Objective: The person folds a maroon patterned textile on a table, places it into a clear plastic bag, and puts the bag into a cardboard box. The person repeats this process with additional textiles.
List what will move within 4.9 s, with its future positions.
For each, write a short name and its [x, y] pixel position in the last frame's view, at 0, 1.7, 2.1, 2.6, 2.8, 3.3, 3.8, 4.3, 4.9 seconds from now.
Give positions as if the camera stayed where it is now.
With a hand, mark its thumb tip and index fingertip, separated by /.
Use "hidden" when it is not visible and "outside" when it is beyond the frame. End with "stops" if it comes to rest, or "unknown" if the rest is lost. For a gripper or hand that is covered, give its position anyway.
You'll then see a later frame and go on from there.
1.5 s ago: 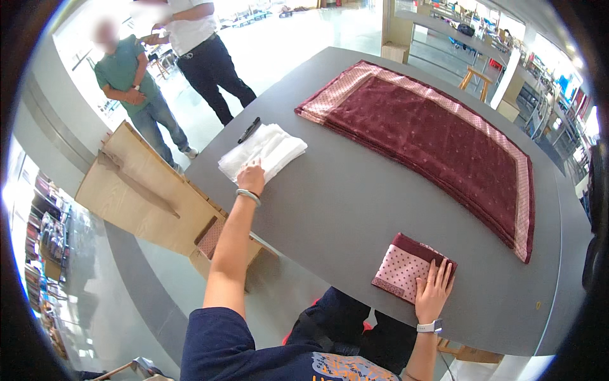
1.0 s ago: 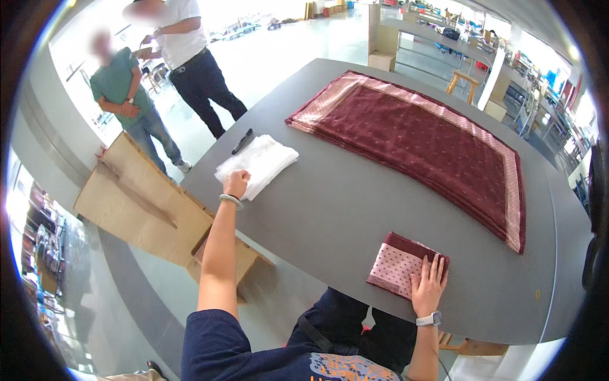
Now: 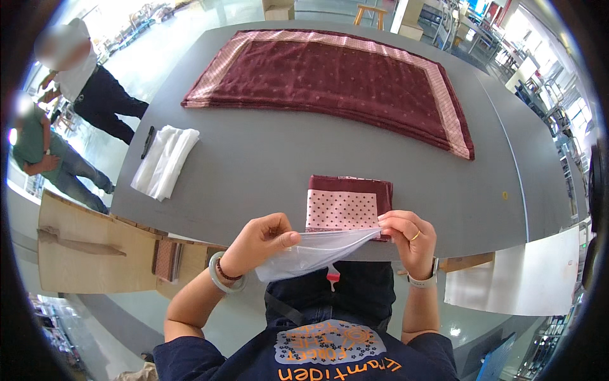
maroon scarf with pink dotted border: [349, 206] [344, 236] [353, 240] [362, 223] [358, 209] [346, 189] [349, 200] [344, 199] [345, 200]
clear plastic bag: [314, 252] [328, 183] [338, 191] [350, 184] [349, 182] [343, 185] [349, 196] stops
left hand: [300, 245]/[288, 241] [310, 229]/[317, 220] [318, 232]/[325, 216] [317, 239]/[325, 216] [326, 244]/[336, 223] [322, 249]/[329, 225] [323, 261]/[326, 237] [323, 260]/[325, 236] [325, 261]/[330, 243]
right hand: [379, 233]/[383, 225] [343, 250]/[333, 233] [341, 244]/[335, 224] [352, 215]/[354, 202] [351, 207]/[354, 196] [325, 192]/[331, 177] [328, 212]/[333, 188] [342, 189]/[355, 171] [345, 208]/[351, 187]

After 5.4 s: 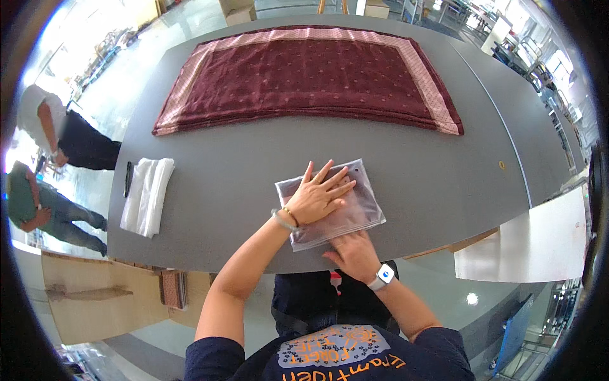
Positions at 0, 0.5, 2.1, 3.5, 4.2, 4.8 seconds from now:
maroon scarf with pink dotted border: [330, 204] [330, 205] [332, 210] [331, 217] [260, 257] [169, 302]
clear plastic bag: [330, 204] [330, 205] [332, 209] [331, 216] [260, 257] [169, 302]
left hand: [346, 204]/[353, 184] [363, 219]/[373, 196] [296, 251]/[300, 245] [329, 225]/[314, 194] [270, 280]/[278, 272] [173, 308]/[172, 306]
right hand: [325, 254]/[329, 226] [384, 240]/[382, 230] [388, 232]/[388, 232] [356, 198]/[364, 174] [296, 256]/[280, 230] [227, 247]/[218, 241]

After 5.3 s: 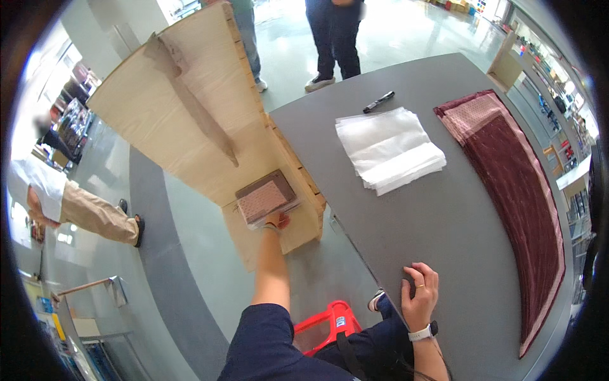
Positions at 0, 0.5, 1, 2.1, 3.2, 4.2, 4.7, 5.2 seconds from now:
maroon scarf with pink dotted border: [265, 198] [269, 210] stops
clear plastic bag: [265, 198] [269, 210] stops
maroon scarf with pink dotted border: hidden [539, 203] [524, 200] [553, 238] [483, 301] [531, 257] [556, 256] [558, 228]
left hand: [276, 208]/[281, 212] [405, 115]/[405, 111] [429, 107]/[426, 106] [403, 86]/[409, 79] [484, 170]/[495, 171] unknown
right hand: [406, 281]/[408, 271] [398, 277]/[401, 267] [398, 278]/[397, 272] [508, 277]/[501, 265] [514, 380]/[512, 375] [503, 364]/[508, 357] unknown

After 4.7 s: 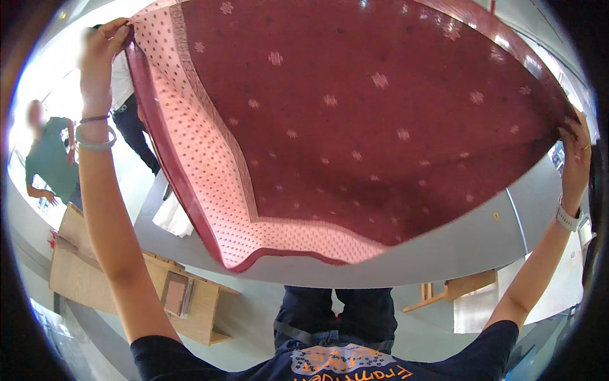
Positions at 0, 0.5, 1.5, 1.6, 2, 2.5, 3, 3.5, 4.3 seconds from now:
maroon scarf with pink dotted border: [343, 129] [345, 107] [328, 230] [325, 238] [320, 251] [321, 234] [324, 227] [324, 231] [325, 233]
left hand: [120, 32]/[125, 21] [201, 25]/[203, 22] [216, 292]/[221, 287] [212, 301]/[216, 297] [180, 292]/[181, 293] [239, 189]/[238, 187] [245, 178]/[244, 179] [250, 184]/[242, 181] [230, 265]/[231, 264]
right hand: [558, 127]/[558, 108] [496, 57]/[497, 51] [422, 301]/[418, 297] [426, 311]/[422, 306] [454, 298]/[455, 303] [409, 200]/[411, 198] [404, 188]/[408, 188] [403, 195]/[408, 192] [418, 278]/[415, 276]

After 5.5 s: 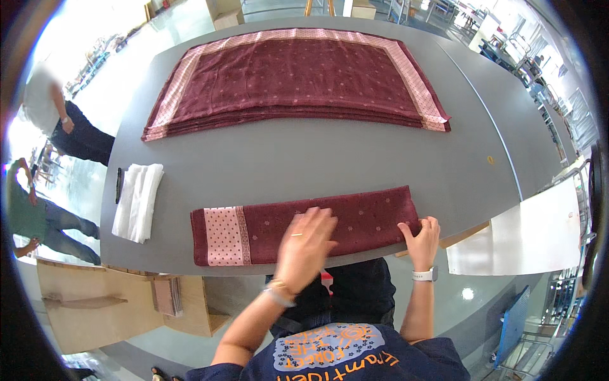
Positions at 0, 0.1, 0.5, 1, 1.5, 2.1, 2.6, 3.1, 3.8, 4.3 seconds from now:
maroon scarf with pink dotted border: [304, 229] [304, 230] [306, 229] [280, 230] [275, 233] [274, 232] [324, 226] stops
left hand: [328, 240]/[325, 216] [370, 239]/[369, 210] [365, 225]/[359, 201] [319, 217]/[308, 198] [317, 230]/[293, 193] [201, 243]/[194, 236] [364, 250]/[357, 215] [301, 252]/[310, 233] [214, 205]/[202, 186] [142, 209]/[138, 205]
right hand: [406, 221]/[420, 223] [402, 224]/[417, 223] [395, 228]/[413, 208] [351, 251]/[350, 221] [329, 237]/[326, 208] [306, 236]/[308, 203] [371, 204]/[374, 184] [357, 211]/[367, 185] [340, 233]/[351, 203] [341, 233]/[349, 204]

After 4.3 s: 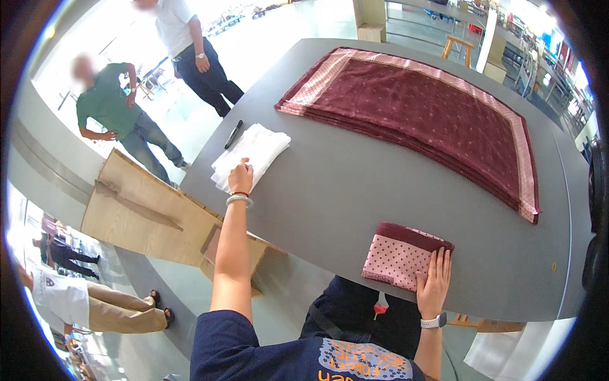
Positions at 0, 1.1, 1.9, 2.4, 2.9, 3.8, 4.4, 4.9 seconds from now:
maroon scarf with pink dotted border: [405, 258] [405, 258] [405, 258] [405, 258] [405, 258] [405, 258] [403, 248] [412, 277]
clear plastic bag: [250, 157] [415, 256] [408, 249] [406, 266] [413, 259] [387, 168] [402, 190] [414, 226]
left hand: [252, 165]/[249, 159] [388, 295]/[400, 283] [380, 271]/[379, 266] [397, 295]/[402, 271] [398, 274]/[388, 269] [353, 205]/[362, 190] [379, 233]/[389, 211] [386, 255]/[398, 243]
right hand: [418, 273]/[438, 251] [446, 276]/[456, 261] [424, 280]/[428, 277] [432, 276]/[437, 270] [434, 275]/[439, 270] [423, 269]/[437, 249] [380, 250]/[394, 229] [402, 289]/[403, 270]

